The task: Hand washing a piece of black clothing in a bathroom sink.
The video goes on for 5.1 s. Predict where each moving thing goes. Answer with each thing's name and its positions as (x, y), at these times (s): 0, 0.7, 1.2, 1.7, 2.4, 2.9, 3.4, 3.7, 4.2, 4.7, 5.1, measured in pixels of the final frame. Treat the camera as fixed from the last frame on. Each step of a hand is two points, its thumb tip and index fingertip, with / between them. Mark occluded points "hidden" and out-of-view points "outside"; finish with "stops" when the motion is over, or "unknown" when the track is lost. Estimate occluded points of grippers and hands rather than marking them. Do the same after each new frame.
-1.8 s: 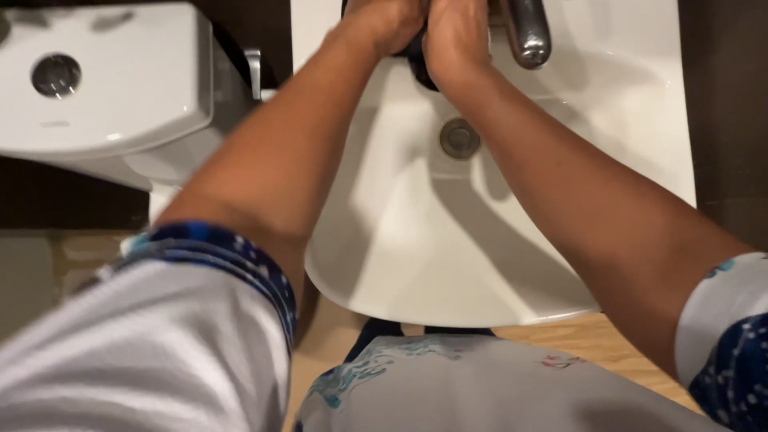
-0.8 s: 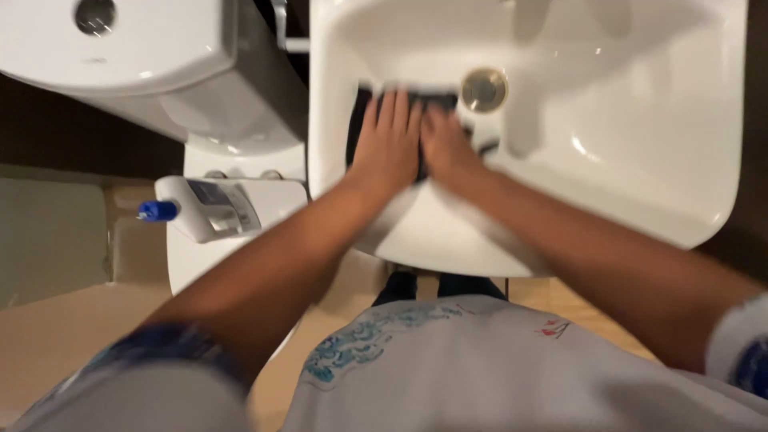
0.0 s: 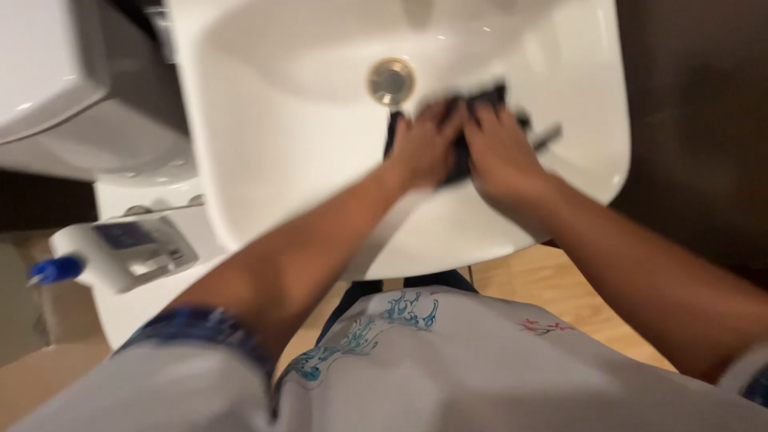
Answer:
black piece of clothing: (458, 136) (559, 146) (521, 78) (484, 13) (495, 100) (467, 166) (480, 79) (445, 140) (332, 104) (284, 212) (258, 52)
left hand: (451, 156)/(458, 106) (534, 163)/(560, 115) unknown
right hand: (474, 157)/(463, 121) (571, 169)/(564, 130) outside (586, 36)/outside (519, 126)/(510, 91) (496, 197)/(477, 168) (502, 95)/(489, 70) (471, 160)/(457, 132) (362, 135)/(353, 92) (335, 227)/(319, 193) (283, 89)/(273, 37)

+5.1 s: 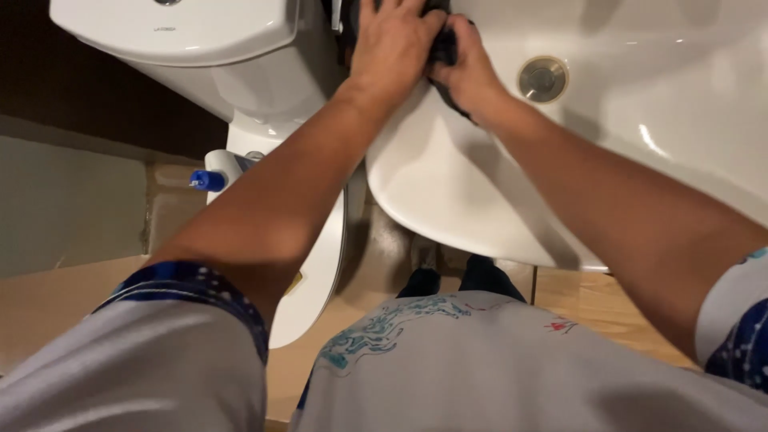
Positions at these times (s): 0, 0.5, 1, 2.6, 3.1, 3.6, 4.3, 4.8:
black piece of clothing: (420, 36) (405, 159) (458, 91) (635, 86) (620, 208) (619, 105) (455, 147) (525, 230)
left hand: (423, 46)/(437, 18) (426, 171)/(430, 132) (468, 114)/(476, 79) (635, 82)/(669, 41) (619, 221)/(656, 174) (632, 113)/(646, 66) (470, 163)/(478, 131) (523, 237)/(553, 204)
right hand: (425, 75)/(433, 26) (442, 186)/(441, 152) (477, 119)/(483, 88) unknown

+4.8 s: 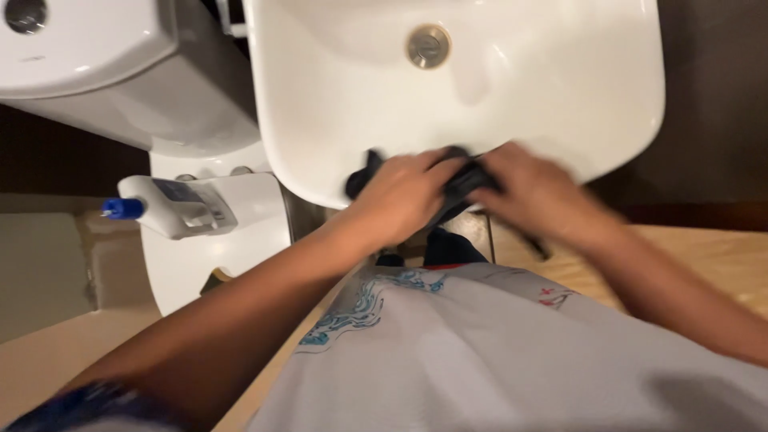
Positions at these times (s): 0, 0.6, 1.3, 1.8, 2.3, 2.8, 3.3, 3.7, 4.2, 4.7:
black piece of clothing: (442, 186) (371, 44) (310, 72) (410, 129) (447, 37) (500, 144) (513, 39) (500, 145) (410, 73) (377, 175)
left hand: (439, 191)/(458, 156) (385, 70)/(377, 24) (344, 96)/(338, 45) (414, 143)/(422, 108) (450, 51)/(447, 9) (495, 155)/(522, 114) (533, 39)/outside (493, 154)/(524, 118) (423, 92)/(424, 49) (386, 182)/(392, 147)
right hand: (475, 194)/(483, 169) (394, 76)/(392, 35) (352, 92)/(348, 72) (439, 146)/(438, 120) (474, 43)/(466, 11) (533, 155)/(534, 125) unknown

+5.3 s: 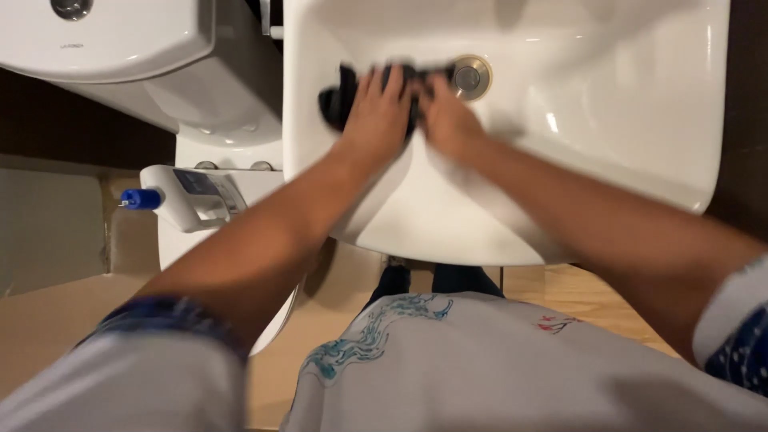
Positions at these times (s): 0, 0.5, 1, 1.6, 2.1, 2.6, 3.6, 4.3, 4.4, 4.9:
black piece of clothing: (390, 98) (334, 98) (400, 144) (491, 64) (574, 173) (607, 88) outside (539, 208) (533, 177) (520, 115)
left hand: (404, 116)/(408, 83) (355, 121)/(355, 87) (409, 156)/(420, 127) (492, 79)/(504, 39) (566, 183)/(604, 149) (607, 87)/(619, 45) unknown
right hand: (417, 126)/(413, 93) (371, 131)/(368, 113) (433, 164)/(431, 140) (516, 68)/(514, 38) (607, 189)/(609, 153) (641, 85)/(637, 47) outside (587, 220)/(580, 207) (589, 179)/(578, 161) (561, 115)/(558, 87)

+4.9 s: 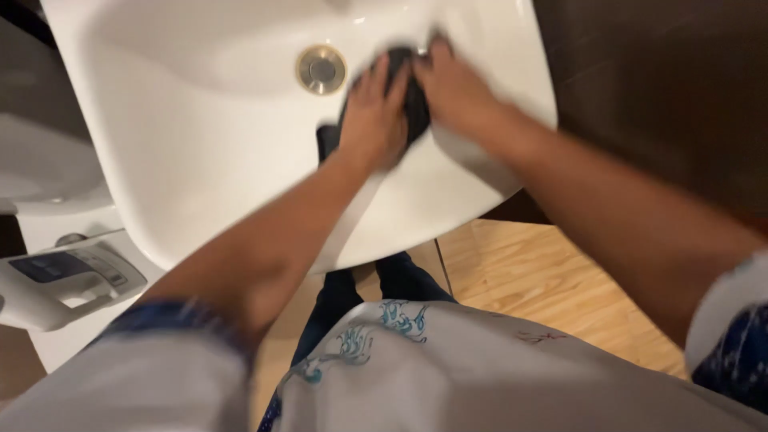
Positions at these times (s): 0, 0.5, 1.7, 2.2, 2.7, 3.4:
black piece of clothing: (394, 106) (379, 127) (252, 81) (215, 176) (321, 103) (303, 76)
left hand: (399, 115)/(407, 68) (386, 144)/(392, 98) (271, 95)/(257, 44) (238, 177)/(225, 136) (337, 114)/(334, 67) (324, 96)/(312, 43)
right hand: (430, 96)/(419, 70) (415, 135)/(404, 94) (287, 112)/(279, 53) (264, 184)/(249, 143) (352, 116)/(351, 70) (341, 91)/(332, 49)

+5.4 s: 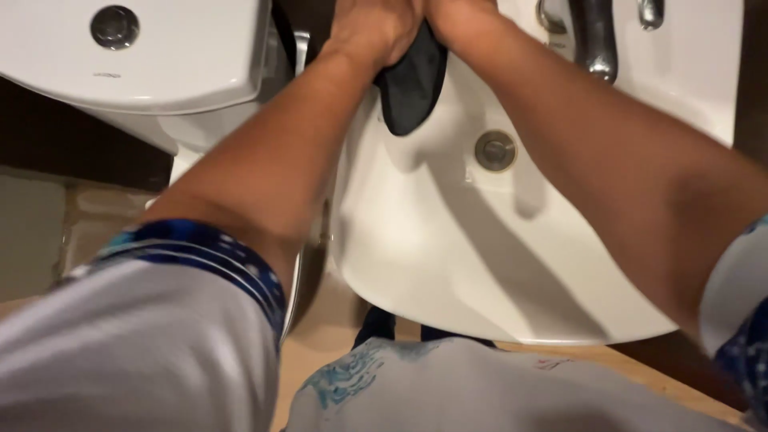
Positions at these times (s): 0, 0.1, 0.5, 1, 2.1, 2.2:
black piece of clothing: hidden (410, 63) (391, 245) (401, 180) (515, 283) (519, 237)

